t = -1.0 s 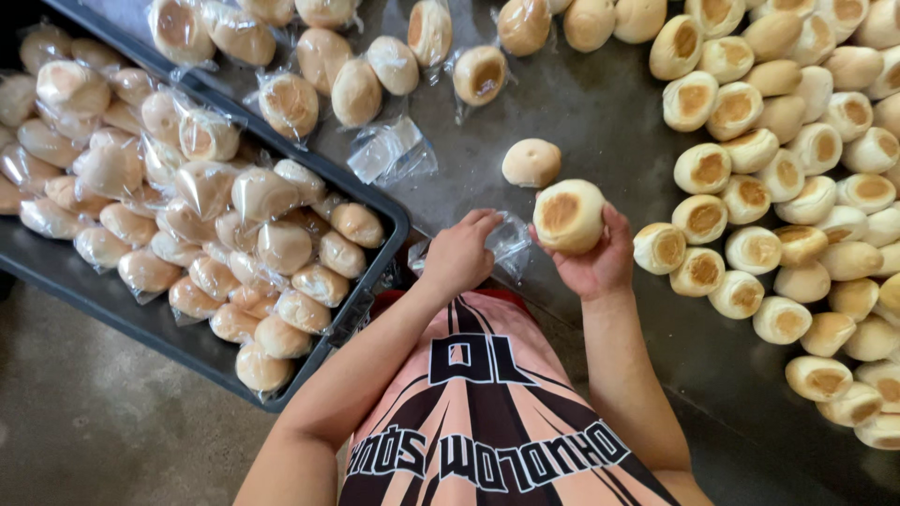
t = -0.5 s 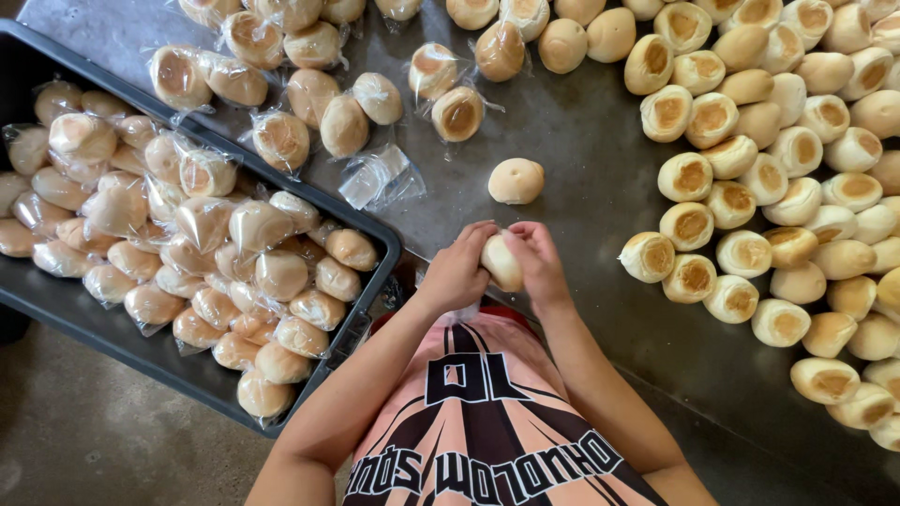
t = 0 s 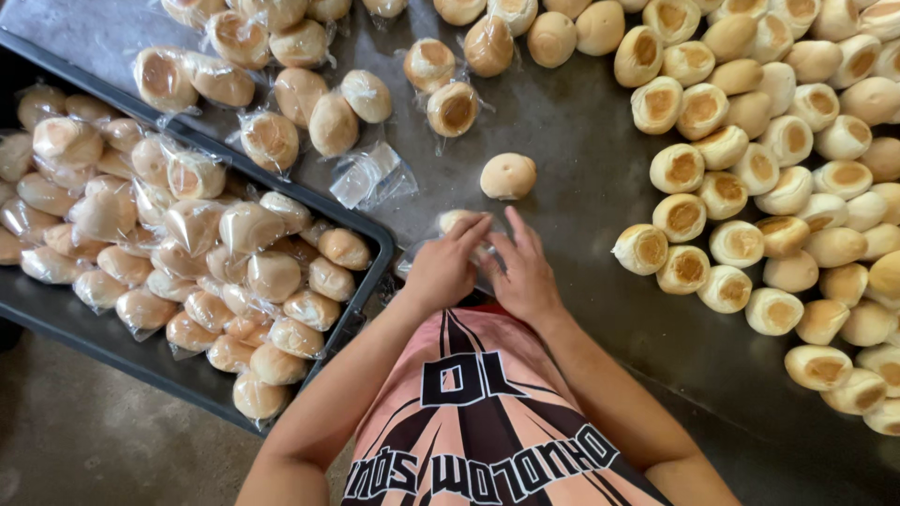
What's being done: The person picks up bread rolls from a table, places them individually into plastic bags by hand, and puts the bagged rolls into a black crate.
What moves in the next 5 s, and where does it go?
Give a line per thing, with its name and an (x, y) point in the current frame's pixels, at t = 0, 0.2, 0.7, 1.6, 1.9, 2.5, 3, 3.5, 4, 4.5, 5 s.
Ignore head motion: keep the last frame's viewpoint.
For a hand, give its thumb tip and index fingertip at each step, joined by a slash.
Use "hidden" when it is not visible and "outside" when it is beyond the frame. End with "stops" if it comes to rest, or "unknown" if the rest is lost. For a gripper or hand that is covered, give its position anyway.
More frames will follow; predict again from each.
bread roll: (458, 228) (470, 240) (453, 210) (456, 298) (450, 314) (463, 312) (252, 100) hidden hidden hidden hidden
clear plastic bag: (453, 239) (471, 246) (456, 214) (455, 293) (448, 310) (459, 311) (252, 100) hidden hidden hidden hidden
clear plastic bag: hidden hidden hidden hidden hidden hidden (383, 319) (457, 282) (478, 263) (437, 281) (411, 337)
left hand: (468, 266)/(489, 217) (460, 255)/(451, 211) (456, 243)/(450, 244) (449, 260)/(445, 258) (454, 276)/(462, 238) (454, 294)/(440, 282) (320, 269)/(348, 250) (464, 254)/(449, 227) (456, 230)/(460, 225) (430, 244)/(436, 252) (365, 272)/(392, 285)
right hand: (483, 258)/(492, 236) (482, 268)/(501, 261) (485, 224)/(486, 219) (486, 265)/(486, 264) (447, 257)/(449, 253) (444, 268)/(444, 270) (361, 304)/(344, 254) (476, 235)/(471, 243) (520, 214)/(516, 222) (426, 291)/(430, 302) (405, 361)/(371, 313)

